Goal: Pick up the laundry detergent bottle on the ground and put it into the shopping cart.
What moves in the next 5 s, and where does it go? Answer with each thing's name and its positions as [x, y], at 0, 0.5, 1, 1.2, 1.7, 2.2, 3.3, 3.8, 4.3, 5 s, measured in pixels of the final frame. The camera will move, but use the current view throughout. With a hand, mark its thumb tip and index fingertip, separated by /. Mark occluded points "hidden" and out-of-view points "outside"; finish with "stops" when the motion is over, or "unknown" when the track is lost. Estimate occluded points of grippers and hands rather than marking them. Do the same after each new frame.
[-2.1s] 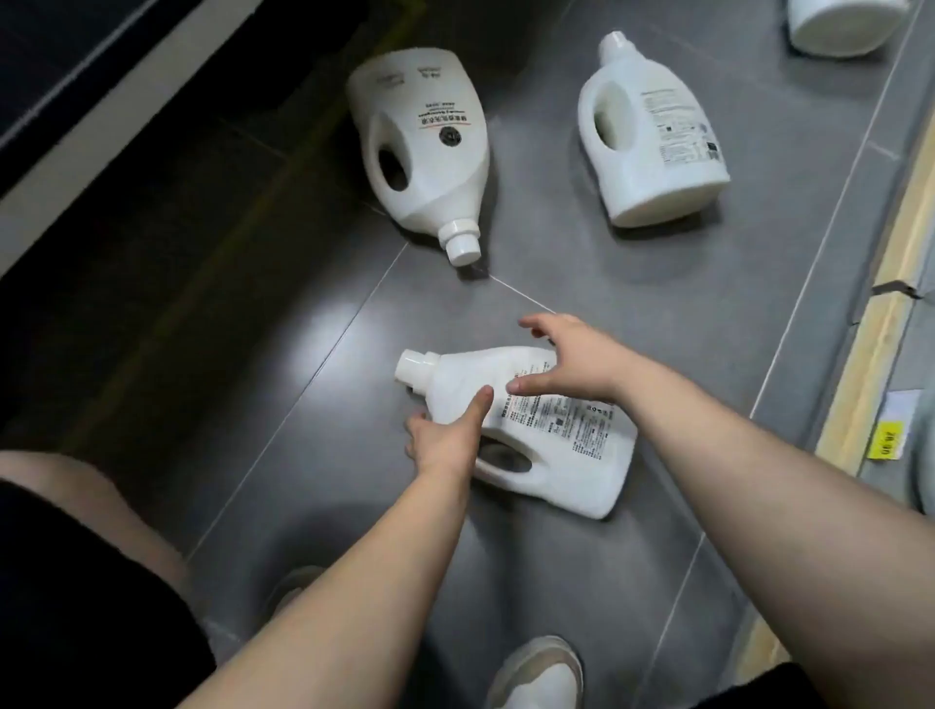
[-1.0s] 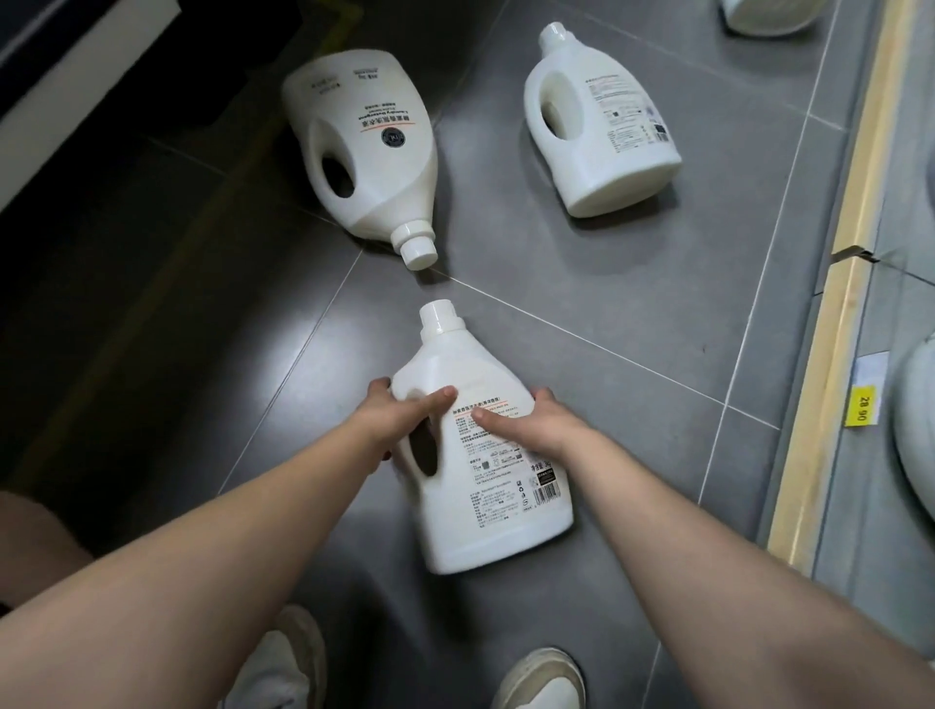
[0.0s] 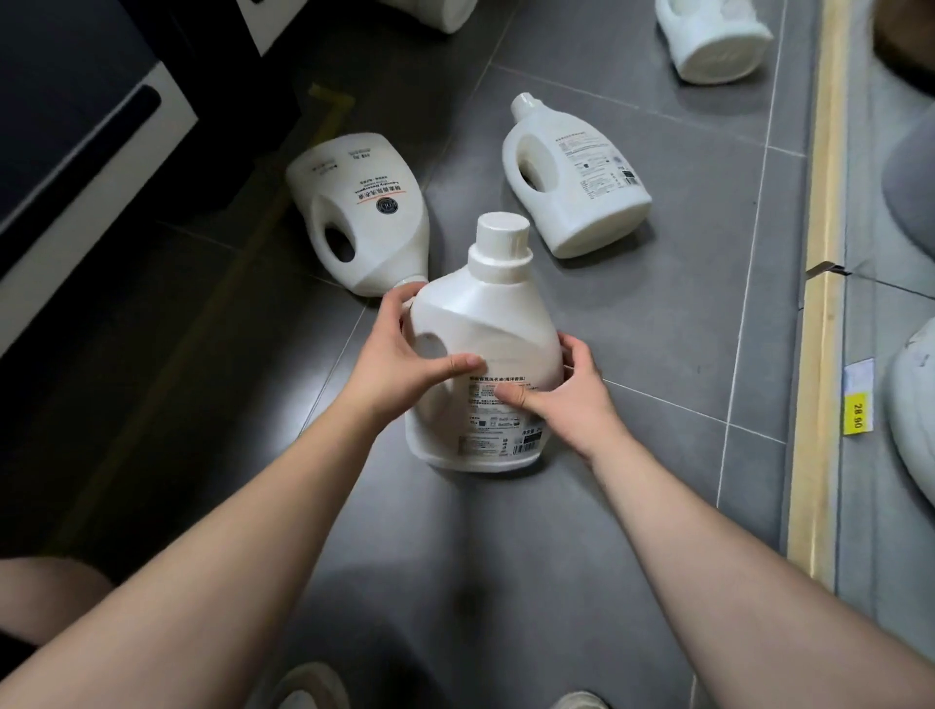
white laundry detergent bottle: [485, 358] [491, 385] [485, 413] [482, 410] [496, 359] hidden hidden hidden hidden hidden
left hand: [475, 368]/[430, 296] [473, 427]/[448, 327] [467, 468]/[445, 359] [461, 469]/[450, 368] [467, 431]/[458, 304] unknown
right hand: [488, 392]/[546, 335] [499, 446]/[547, 365] [498, 480]/[530, 364] [497, 478]/[512, 367] [509, 442]/[525, 313] unknown

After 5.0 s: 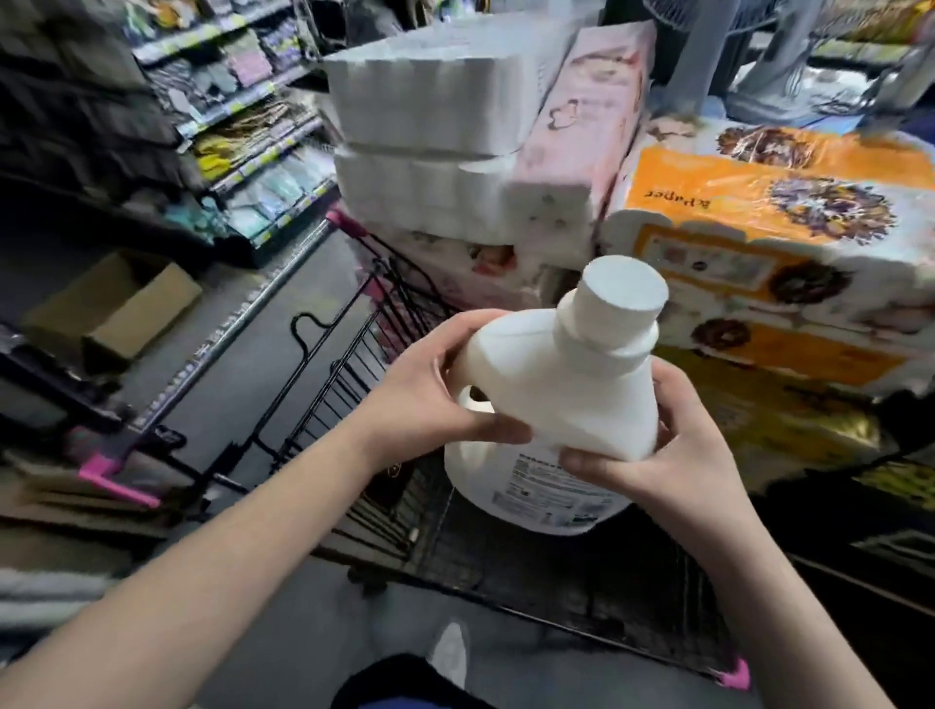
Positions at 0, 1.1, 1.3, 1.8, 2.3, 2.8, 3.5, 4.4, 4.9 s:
white laundry detergent bottle: [555, 406] [453, 490] [451, 507] [442, 528] [441, 530] [440, 498] hidden hidden hidden
left hand: [528, 436]/[524, 320] [439, 528]/[448, 469] [440, 540]/[448, 484] [418, 553]/[439, 510] [406, 556]/[430, 492] [494, 369]/[491, 297] [848, 201]/outside unknown
right hand: [565, 476]/[611, 358] [448, 532]/[467, 481] [443, 549]/[470, 489] [447, 568]/[462, 510] [442, 558]/[469, 499] [510, 378]/[546, 320] [929, 245]/outside unknown

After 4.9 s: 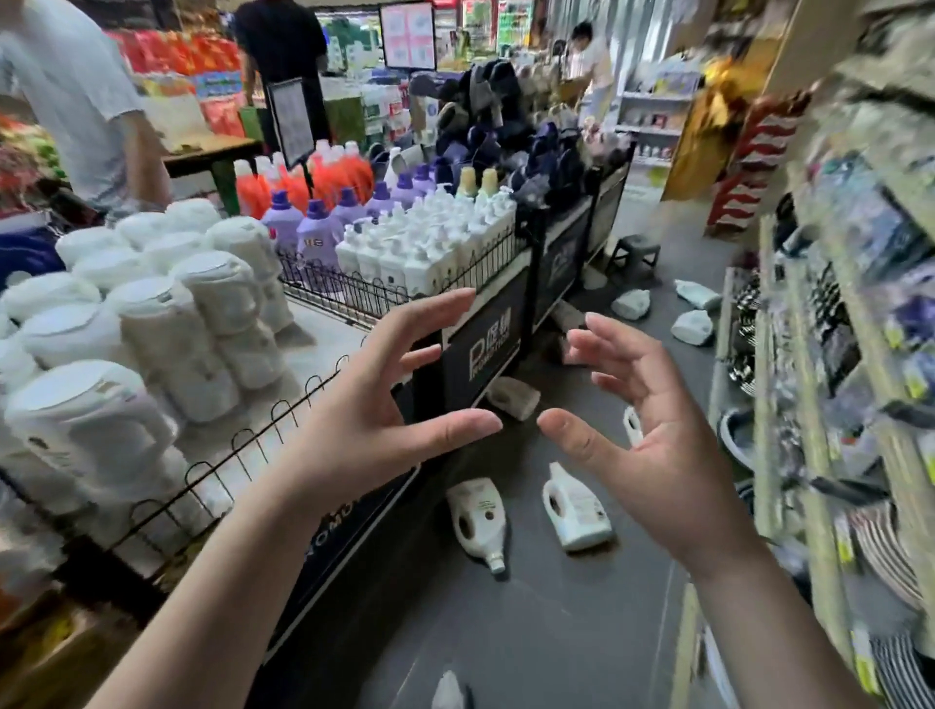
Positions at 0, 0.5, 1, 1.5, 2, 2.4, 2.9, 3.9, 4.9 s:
white laundry detergent bottle with round black logo: [478, 520] [478, 520] [478, 520] [478, 520] [478, 520] [484, 511] [483, 517] [490, 529] [494, 547]
left hand: [492, 413]/[465, 304] [498, 254]/[486, 204] [510, 284]/[492, 250] [501, 413]/[483, 389] [493, 479]/[477, 460] [486, 515]/[462, 500] [480, 526]/[457, 516] [471, 533]/[455, 559] [485, 530]/[467, 534]
right hand: [541, 421]/[581, 321] [518, 258]/[543, 209] [529, 281]/[539, 250] [510, 403]/[517, 382] [495, 478]/[499, 459] [491, 512]/[503, 502] [490, 523]/[498, 535] [485, 515]/[489, 497] [488, 532]/[496, 520]

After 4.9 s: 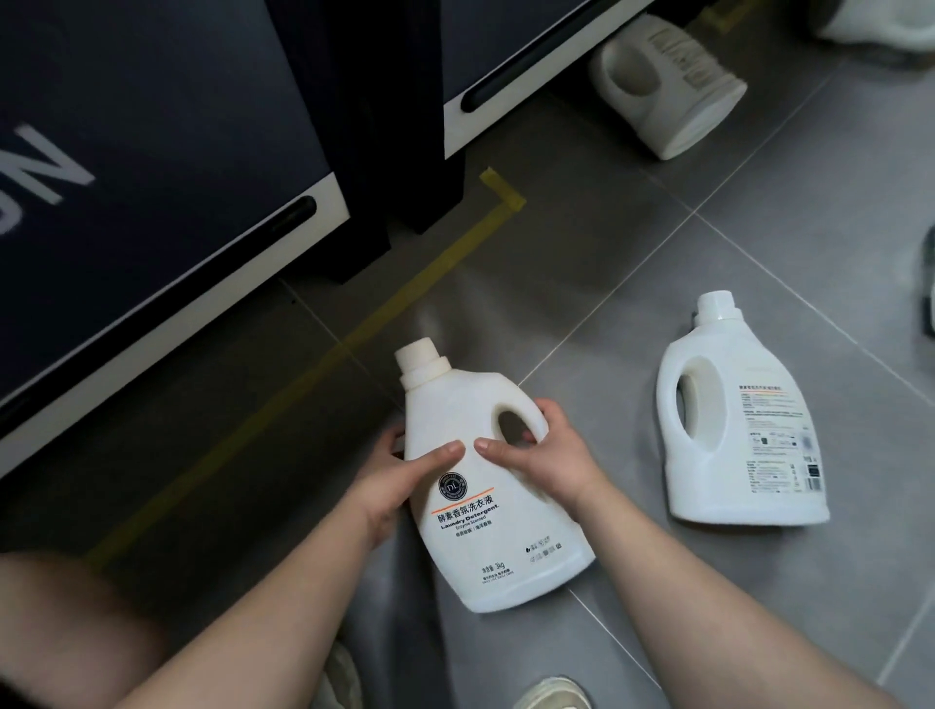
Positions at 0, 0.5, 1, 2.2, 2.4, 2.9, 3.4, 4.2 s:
left hand: [470, 451]/[427, 421] [463, 168]/[292, 53] unknown
right hand: [479, 452]/[513, 414] [555, 194]/outside unknown

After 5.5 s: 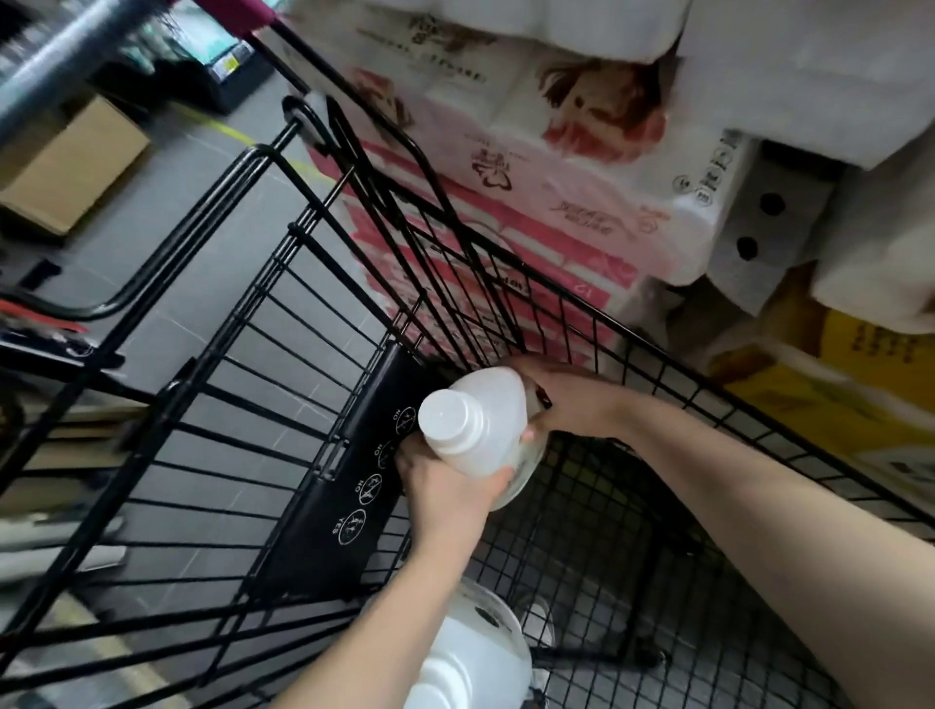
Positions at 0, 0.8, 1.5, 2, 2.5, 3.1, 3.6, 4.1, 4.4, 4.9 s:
white laundry detergent bottle: [470, 655] [443, 674] [421, 622] [413, 632] hidden hidden hidden hidden hidden hidden
white laundry detergent bottle with round black logo: [485, 431] [481, 470] [481, 470] [481, 470] [481, 470] hidden hidden hidden hidden hidden
left hand: [517, 480]/[432, 450] outside/[429, 602] [444, 552]/[460, 530] [435, 566]/[452, 533] unknown
right hand: [533, 438]/[499, 367] outside/[497, 618] [363, 698]/[452, 636] [407, 701]/[468, 598] unknown

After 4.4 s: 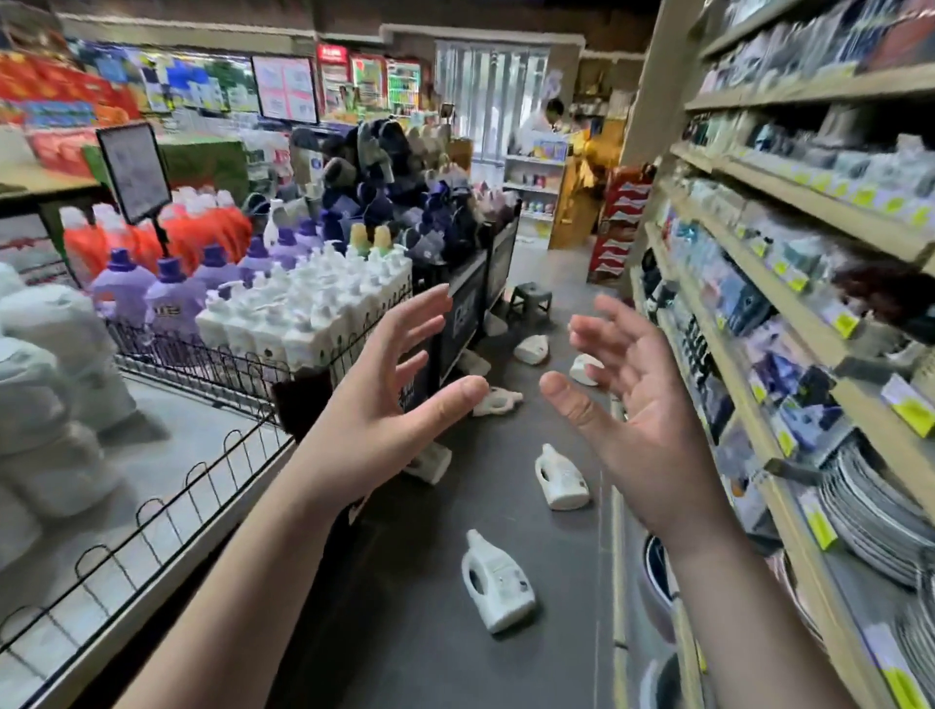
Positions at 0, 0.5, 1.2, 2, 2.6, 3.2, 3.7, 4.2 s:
white laundry detergent bottle: [497, 585] [497, 585] [497, 585] [497, 585] [496, 581] [487, 595] [488, 540] [487, 549]
left hand: [483, 382]/[451, 294] [516, 288]/[502, 251] [521, 380]/[502, 368] [481, 533]/[458, 534] [486, 561]/[466, 564] [488, 569]/[468, 566] [486, 540]/[469, 520] [483, 563]/[477, 531]
right hand: [549, 383]/[589, 299] [551, 297]/[577, 257] [544, 384]/[553, 364] [495, 529]/[501, 513] [489, 563]/[503, 555] [488, 573]/[501, 583] [490, 544]/[507, 529] [490, 567]/[500, 539]

